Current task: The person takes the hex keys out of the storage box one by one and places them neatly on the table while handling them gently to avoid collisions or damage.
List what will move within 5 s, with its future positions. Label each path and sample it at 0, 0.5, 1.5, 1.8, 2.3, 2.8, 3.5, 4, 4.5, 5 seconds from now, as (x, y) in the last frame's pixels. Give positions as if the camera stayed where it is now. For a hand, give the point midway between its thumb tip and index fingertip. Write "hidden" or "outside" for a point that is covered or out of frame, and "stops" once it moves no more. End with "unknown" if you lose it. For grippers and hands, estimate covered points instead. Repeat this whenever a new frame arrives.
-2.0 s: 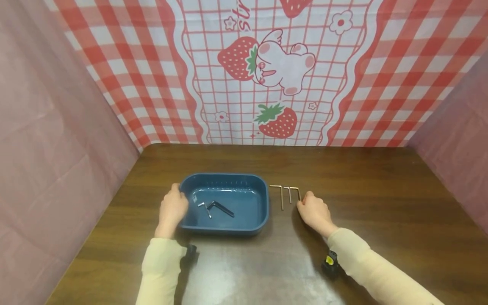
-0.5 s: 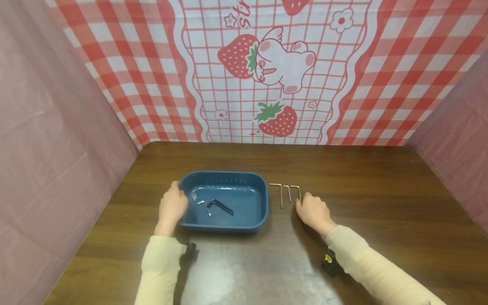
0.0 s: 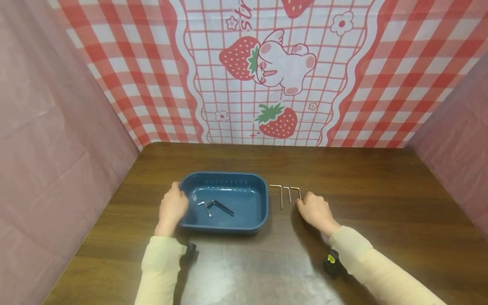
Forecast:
right hand: (306, 202) (297, 190) (250, 186) (241, 194) (235, 208) (233, 210) (234, 211) (233, 211) (235, 209) (241, 206)

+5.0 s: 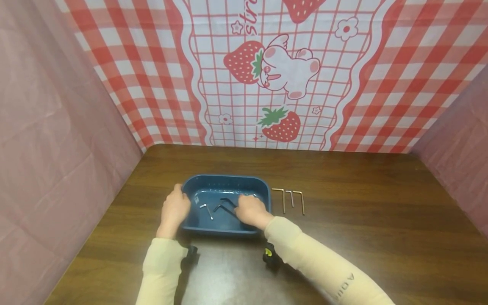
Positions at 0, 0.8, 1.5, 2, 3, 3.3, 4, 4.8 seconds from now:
black hex key: (232, 203) (234, 198) (241, 190) (248, 181) (280, 180) (286, 182) (304, 188) (313, 193)
right hand: (243, 210) (244, 204) (251, 194) (259, 190) (289, 191) (296, 193) (313, 199) (321, 204)

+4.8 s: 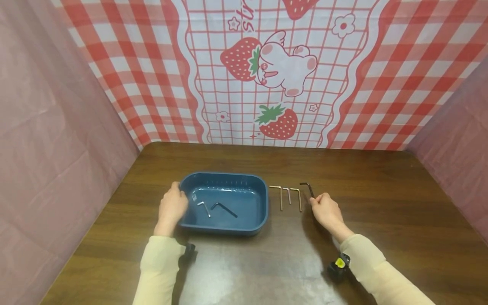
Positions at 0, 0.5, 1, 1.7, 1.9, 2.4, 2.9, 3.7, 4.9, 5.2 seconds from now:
right hand: (318, 201) (319, 202) (321, 202) (321, 203) (320, 203) (319, 203) (319, 204) (319, 204) (281, 177) (259, 181)

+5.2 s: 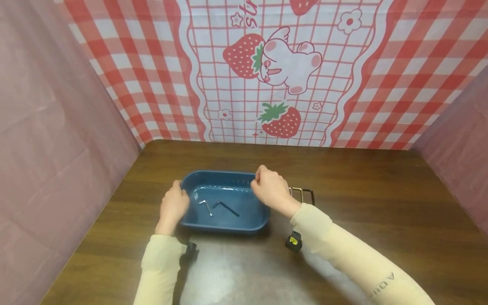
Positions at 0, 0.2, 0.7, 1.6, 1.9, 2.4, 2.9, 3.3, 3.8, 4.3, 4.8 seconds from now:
black hex key: (227, 208) (227, 208) (227, 208) (229, 206) (230, 205) (232, 208) (232, 210) (232, 208) (232, 204) (235, 202) (236, 199)
right hand: (261, 181) (252, 188) (242, 203) (241, 207) (243, 210) (243, 213) (243, 213) (243, 210) (241, 205) (242, 203) (247, 202)

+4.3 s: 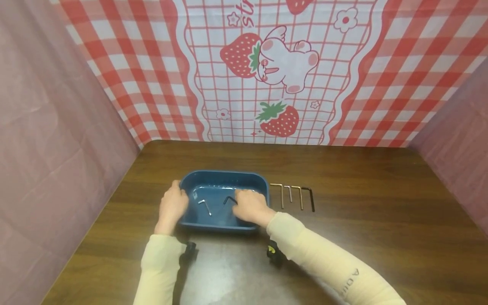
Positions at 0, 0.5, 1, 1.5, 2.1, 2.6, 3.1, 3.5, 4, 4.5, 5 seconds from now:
black hex key: (234, 201) (235, 198) (237, 191) (248, 185) (269, 184) (291, 184) (311, 184) (321, 186) (324, 195) stops
right hand: (241, 202) (246, 201) (248, 197) (255, 193) (275, 191) (296, 192) (317, 191) (327, 193) (332, 203) stops

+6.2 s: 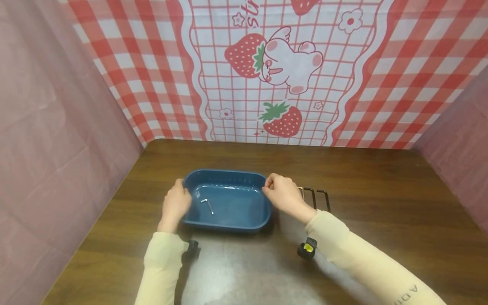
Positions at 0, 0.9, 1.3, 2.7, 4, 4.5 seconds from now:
small silver hex key: (209, 205) (209, 205) (209, 205) (211, 206) (225, 195) (235, 181)
right hand: (269, 188) (224, 196) (217, 205) (223, 209) (236, 199) (245, 188)

